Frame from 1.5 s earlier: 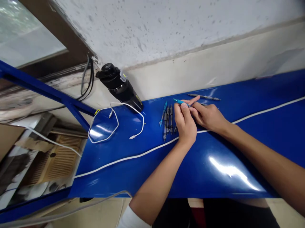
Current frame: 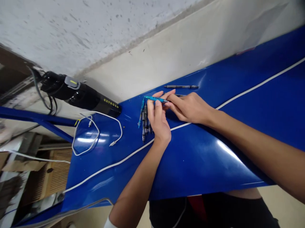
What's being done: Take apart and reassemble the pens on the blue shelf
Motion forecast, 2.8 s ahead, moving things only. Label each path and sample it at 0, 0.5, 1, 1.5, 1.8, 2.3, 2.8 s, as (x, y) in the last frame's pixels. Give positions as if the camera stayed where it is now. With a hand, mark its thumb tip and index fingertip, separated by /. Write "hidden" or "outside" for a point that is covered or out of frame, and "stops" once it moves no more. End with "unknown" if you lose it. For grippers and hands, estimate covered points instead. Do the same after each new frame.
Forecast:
light blue pen: (161, 100) (159, 101) (159, 101) (158, 100) (158, 100) (156, 99) (143, 100)
left hand: (157, 98)/(164, 95) (158, 97)/(163, 97) (158, 97)/(162, 103) (158, 98)/(161, 102) (159, 98)/(160, 103) (155, 98)/(157, 103) (141, 98)/(147, 102)
right hand: (168, 106)/(164, 98) (168, 106)/(164, 100) (167, 106)/(162, 99) (169, 102)/(169, 104) (167, 103)/(167, 100) (169, 102)/(166, 97) (175, 101)/(162, 94)

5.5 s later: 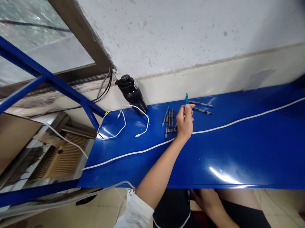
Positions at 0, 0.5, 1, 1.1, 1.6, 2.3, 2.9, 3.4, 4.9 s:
left hand: (188, 105)/(196, 107) (184, 105)/(189, 109) (184, 105)/(190, 110) (189, 105)/(193, 110) (195, 105)/(195, 104) (192, 106)/(192, 106) (192, 106)/(192, 107) (193, 105)/(193, 107) (193, 105)/(194, 105)
right hand: (193, 187)/(190, 184) (195, 134)/(196, 139) (187, 120)/(191, 116) (188, 119)/(192, 116) (192, 114)/(189, 111) (193, 112)/(190, 110) (195, 111)/(192, 110) (196, 111)/(193, 114) (198, 110)/(194, 115)

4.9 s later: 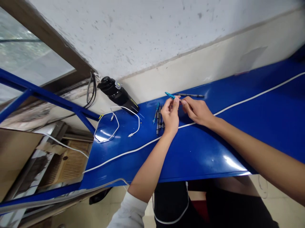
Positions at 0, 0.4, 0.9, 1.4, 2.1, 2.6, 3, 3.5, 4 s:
light blue pen: (176, 99) (175, 104) (176, 111) (176, 118) (171, 120) (165, 123) stops
black and grey pen: hidden hidden (184, 99) (188, 90) (183, 96) (180, 99) (178, 99) (182, 96) (184, 97)
left hand: (176, 98)/(179, 98) (175, 96)/(166, 90) (178, 108)/(177, 99) (180, 110)/(179, 105) (176, 96)/(179, 90) (174, 95)/(179, 95) (174, 95)/(177, 99) (175, 96)/(176, 94) (177, 96)/(177, 99)
right hand: (183, 103)/(182, 108) (180, 104)/(183, 101) (185, 104)/(186, 102) (191, 95)/(189, 95) (186, 101)/(184, 104) (183, 103)/(183, 109) (181, 105)/(181, 109) (184, 102)/(182, 106) (182, 103)/(182, 104)

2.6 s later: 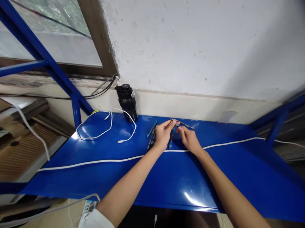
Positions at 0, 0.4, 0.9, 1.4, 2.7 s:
left hand: (175, 120)/(178, 121) (175, 120)/(175, 124) (176, 121)/(176, 120) (178, 122)/(176, 124) (178, 123)/(173, 126)

